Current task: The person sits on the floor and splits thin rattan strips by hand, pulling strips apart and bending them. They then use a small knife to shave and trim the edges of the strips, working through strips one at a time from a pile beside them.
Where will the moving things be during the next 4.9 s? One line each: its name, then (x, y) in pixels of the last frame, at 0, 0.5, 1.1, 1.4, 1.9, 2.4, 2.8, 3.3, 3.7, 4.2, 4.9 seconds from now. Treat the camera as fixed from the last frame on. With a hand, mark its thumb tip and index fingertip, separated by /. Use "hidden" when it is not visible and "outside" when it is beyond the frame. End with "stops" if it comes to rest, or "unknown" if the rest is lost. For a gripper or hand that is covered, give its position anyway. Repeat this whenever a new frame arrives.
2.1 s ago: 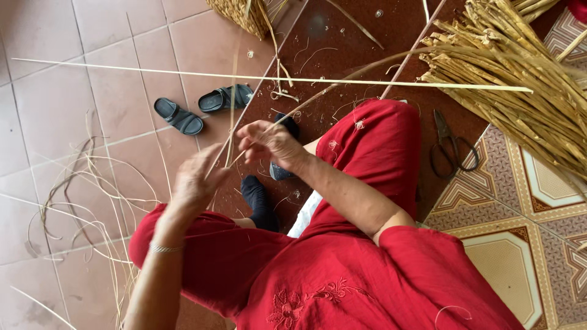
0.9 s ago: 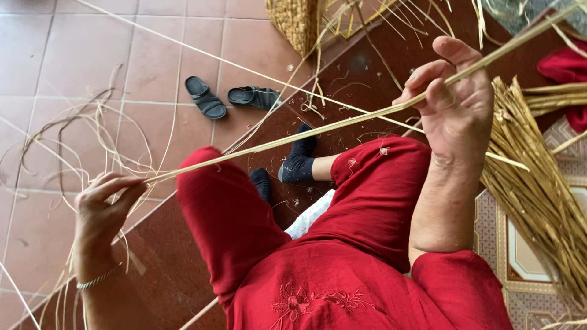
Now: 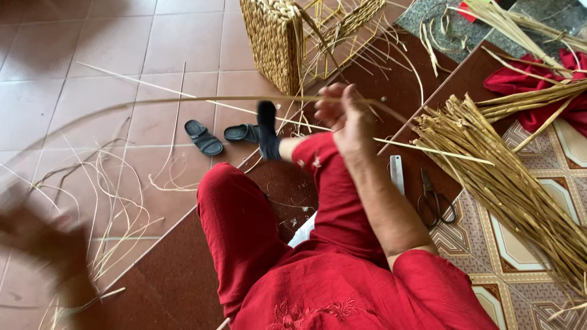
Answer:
long pale rattan strip: (229, 98) (250, 148) (234, 161) (216, 168) (240, 138) (235, 146) (239, 148) (240, 151) (242, 150) (251, 154) (255, 159)
small wooden-handled knife: (397, 182) (397, 182) (397, 182) (397, 182) (396, 184) (420, 184) (367, 186) (358, 188) (353, 190) (347, 188) (346, 184)
left hand: (81, 184)/(43, 175) (247, 147)/(243, 146) (234, 150)/(234, 131) (349, 168)/(351, 153) (317, 172)/(320, 164) (337, 187)/(341, 177) (342, 199)/(346, 188) (343, 201)/(346, 189) (343, 203)/(346, 192) (342, 206)/(345, 194) (342, 207)/(348, 190)
right hand: (350, 88)/(334, 90) (318, 127)/(303, 126) (334, 141)/(318, 143) (311, 161)/(297, 158) (398, 191)/(404, 184) (411, 205)/(413, 196) (395, 199)/(365, 196) (387, 212)/(361, 214) (381, 218)/(366, 232) (376, 227)/(357, 206) (375, 223)/(363, 209)

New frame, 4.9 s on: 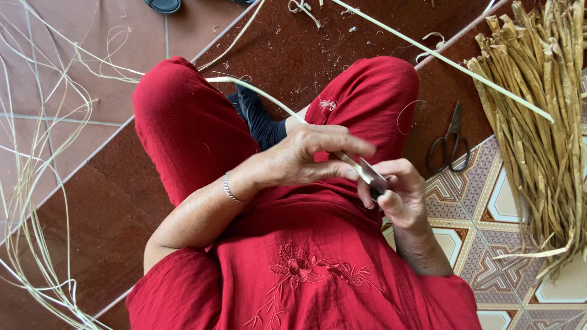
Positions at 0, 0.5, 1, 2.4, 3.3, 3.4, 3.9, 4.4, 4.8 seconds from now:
long pale rattan strip: (234, 81) (242, 93) (253, 107) (269, 127) (300, 163) (296, 168) (300, 185) (351, 202) (344, 147)
small wooden-handled knife: (375, 182) (390, 193) (388, 179) (456, 150) stops
left hand: (351, 176)/(365, 155) (348, 168)/(355, 159) (352, 168)/(359, 160) (348, 144)/(346, 141) (312, 288)/(329, 285) (294, 299)/(317, 296) (290, 314)/(316, 304) (349, 205)/(336, 196) (344, 149)/(339, 148)
right hand: (386, 199)/(375, 172) (396, 211)/(364, 164) (395, 194)/(369, 169) (427, 141)/(408, 141) outside/(407, 324) outside outside (544, 115)/(510, 137) (506, 47)/(486, 65)

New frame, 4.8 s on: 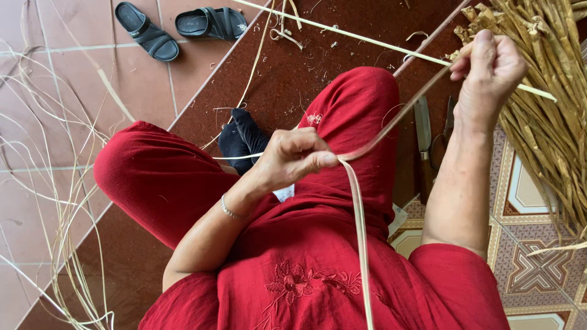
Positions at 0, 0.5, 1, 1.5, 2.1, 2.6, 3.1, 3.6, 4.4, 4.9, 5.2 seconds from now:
long pale rattan strip: (338, 158) (327, 136) (321, 120) (327, 117) (308, 93) (289, 85) (306, 82) (215, 242) (303, 186) (304, 134) (292, 123)
left hand: (332, 161)/(328, 160) (324, 139)/(322, 138) (317, 122)/(313, 125) (320, 121)/(314, 126) (305, 97)/(305, 98) (291, 82)/(291, 85) (309, 84)/(307, 83) (280, 296)/(284, 294) (283, 179)/(269, 178) (275, 127)/(267, 127) (288, 123)/(283, 123)
right hand: (486, 34)/(470, 55) (471, 16)/(458, 40) (535, 55)/(479, 42) (357, 106)/(349, 114) (354, 39)/(352, 45) (350, 13)/(347, 18) (329, 68)/(324, 70) (390, 327)/(350, 307) (458, 115)/(441, 128) (464, 37)/(450, 52) (452, 16)/(444, 27)

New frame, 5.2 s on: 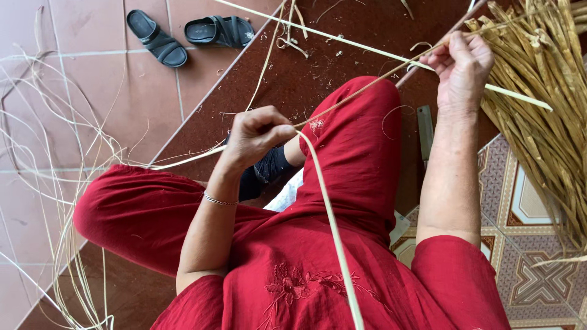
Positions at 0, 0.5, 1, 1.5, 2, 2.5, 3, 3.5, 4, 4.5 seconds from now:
long pale rattan strip: (296, 130) (313, 124) (304, 110) (286, 103) (275, 106) (292, 95) (302, 206) (265, 302) (276, 184) (294, 140)
left hand: (293, 130)/(288, 130) (308, 125)/(295, 130) (288, 114)/(290, 114) (279, 107)/(280, 108) (276, 103)/(277, 105) (288, 98)/(289, 100) (295, 208)/(281, 207) (232, 300)/(226, 280) (255, 175)/(248, 167) (270, 136)/(263, 133)
right hand: (456, 28)/(447, 38) (327, 121)/(319, 117) (346, 74)/(341, 80) (338, 50)/(334, 56) (326, 37)/(323, 41) (307, 81)/(299, 80) (349, 186)/(335, 195) outside/(328, 323) (411, 102)/(397, 110) (421, 51)/(410, 63)

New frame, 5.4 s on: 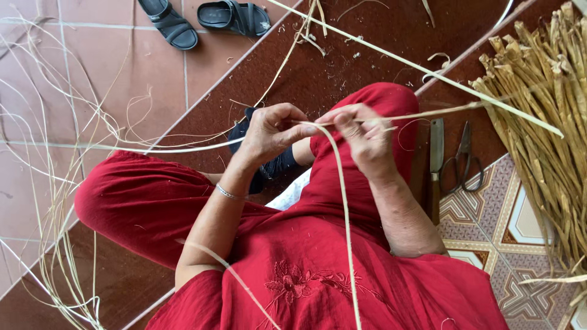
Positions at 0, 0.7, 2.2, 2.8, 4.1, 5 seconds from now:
long pale rattan strip: (314, 125) (299, 109) (294, 90) (332, 118) (297, 201) (294, 132)
left hand: (309, 129)/(302, 125) (290, 110)/(291, 111) (286, 91)/(282, 95) (325, 120)/(314, 120) (286, 194)/(266, 186) (288, 131)/(275, 131)
right hand: (342, 114)/(330, 117) (365, 62)/(356, 72) (328, 60)/(315, 54) (367, 112)/(346, 113) (430, 146)/(407, 156) (460, 95)/(427, 78)

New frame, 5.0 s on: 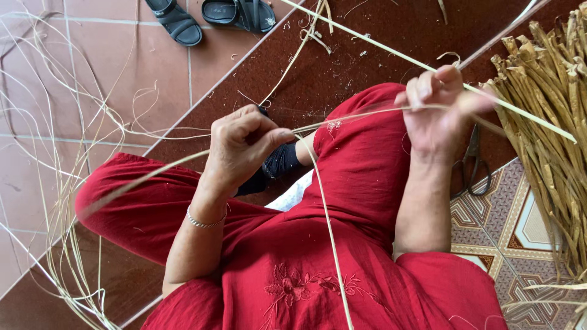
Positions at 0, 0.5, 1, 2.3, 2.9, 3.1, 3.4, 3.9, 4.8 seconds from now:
long pale rattan strip: (298, 135) (327, 139) (301, 113) (269, 95) (155, 199) outside (61, 201) (128, 17) outside
left hand: (291, 134)/(278, 133) (323, 142)/(303, 135) (292, 116)/(280, 117) (265, 92)/(267, 89) (120, 105)/(135, 101) outside outside/(20, 130) (71, 80)/(79, 75) (29, 86)/(36, 90)
right hand: (470, 100)/(436, 82) (333, 132)/(326, 133) (359, 76)/(352, 84) (341, 37)/(343, 49) (352, 34)/(352, 45) (365, 35)/(360, 41) (279, 61)/(272, 59) (315, 103)/(306, 70) (479, 153)/(479, 152)

